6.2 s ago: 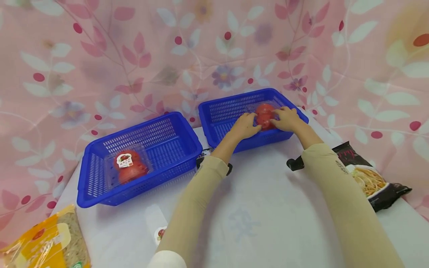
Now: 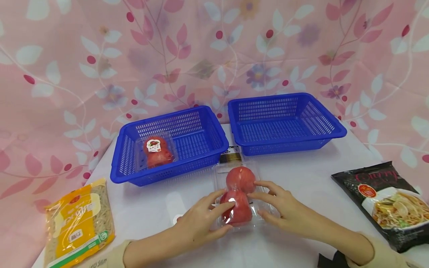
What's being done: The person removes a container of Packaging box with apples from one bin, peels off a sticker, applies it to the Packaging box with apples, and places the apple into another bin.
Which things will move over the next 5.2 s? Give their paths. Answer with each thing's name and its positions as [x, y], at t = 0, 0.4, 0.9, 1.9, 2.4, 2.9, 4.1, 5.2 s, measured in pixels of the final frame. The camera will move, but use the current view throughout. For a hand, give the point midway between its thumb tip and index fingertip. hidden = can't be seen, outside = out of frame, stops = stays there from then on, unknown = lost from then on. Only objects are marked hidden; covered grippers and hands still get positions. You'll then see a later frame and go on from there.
white sticker with red fruit print: [178, 220] [178, 220] [178, 220] [178, 220] [178, 220] [184, 228] [191, 231] [197, 220]
white sticker backing strip: [176, 207] [176, 207] [176, 207] [176, 207] [176, 207] [181, 212] [194, 217] [196, 201]
left hand: [232, 217] [232, 221] [230, 225] [195, 214] [182, 211] [181, 217] [186, 217] [189, 207]
right hand: [252, 205] [252, 209] [255, 205] [255, 199] [251, 201] [251, 203] [251, 206] [243, 208]

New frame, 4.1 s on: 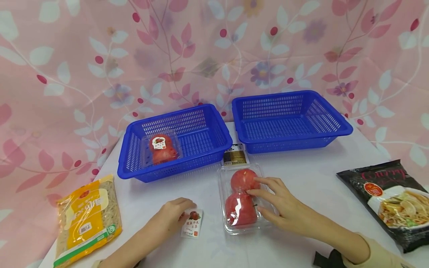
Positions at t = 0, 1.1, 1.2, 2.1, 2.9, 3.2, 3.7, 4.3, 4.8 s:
white sticker with red fruit print: [192, 223] [197, 211] [198, 210] [231, 210] [229, 206] [230, 207] [236, 214] [234, 214] [227, 195]
white sticker backing strip: [194, 209] [194, 191] [195, 189] [226, 183] [227, 183] [225, 183] [229, 188] [219, 194] [213, 198]
left hand: [190, 212] [192, 203] [195, 202] [228, 193] [229, 197] [229, 199] [230, 202] [221, 206] [212, 208]
right hand: [253, 203] [245, 204] [244, 204] [236, 193] [239, 201] [239, 198] [243, 198] [242, 196] [241, 192]

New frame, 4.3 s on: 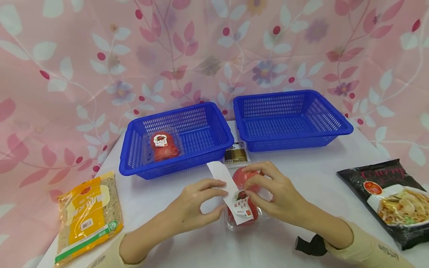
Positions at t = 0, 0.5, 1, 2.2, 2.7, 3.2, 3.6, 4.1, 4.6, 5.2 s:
white sticker with red fruit print: [242, 206] [236, 192] [237, 191] [241, 186] [245, 185] [246, 185] [248, 186] [250, 188] stops
white sticker backing strip: [227, 188] [219, 191] [218, 202] [199, 214] [198, 231] stops
left hand: [223, 203] [214, 205] [210, 211] [196, 224] [212, 196] [231, 190] [240, 195] stops
right hand: [245, 193] [243, 189] [246, 188] [249, 183] [252, 179] [254, 180] [254, 180] [257, 184] [254, 182] [248, 176]

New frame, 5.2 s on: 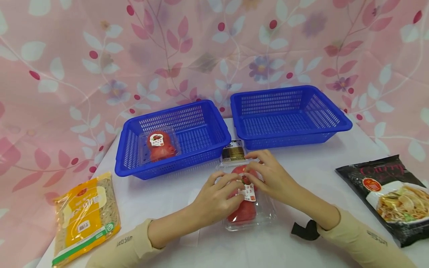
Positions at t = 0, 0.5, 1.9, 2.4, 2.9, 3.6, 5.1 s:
left hand: [240, 197] [240, 197] [242, 204] [238, 206] [235, 210] [227, 198] [241, 202]
right hand: [245, 176] [242, 176] [243, 182] [245, 188] [245, 190] [248, 189] [244, 193]

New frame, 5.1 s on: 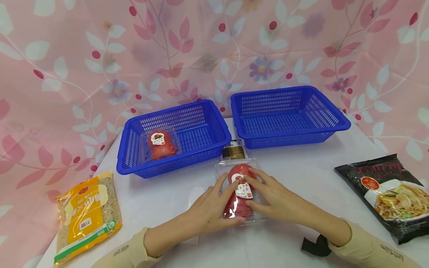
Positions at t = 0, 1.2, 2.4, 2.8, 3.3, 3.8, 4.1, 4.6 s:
clear plastic box of red apples: [240, 192] [223, 177] [199, 131] [193, 124] [191, 125] [193, 133] [194, 134] [196, 135]
white sticker with red fruit print: [241, 187] [226, 171] [200, 120] [194, 113] [192, 116] [194, 126] [195, 128] [197, 130]
left hand: [241, 199] [225, 191] [198, 133] [193, 124] [190, 125] [193, 134] [194, 136] [196, 140]
right hand: [245, 191] [230, 181] [201, 125] [194, 116] [192, 118] [195, 128] [195, 130] [195, 133]

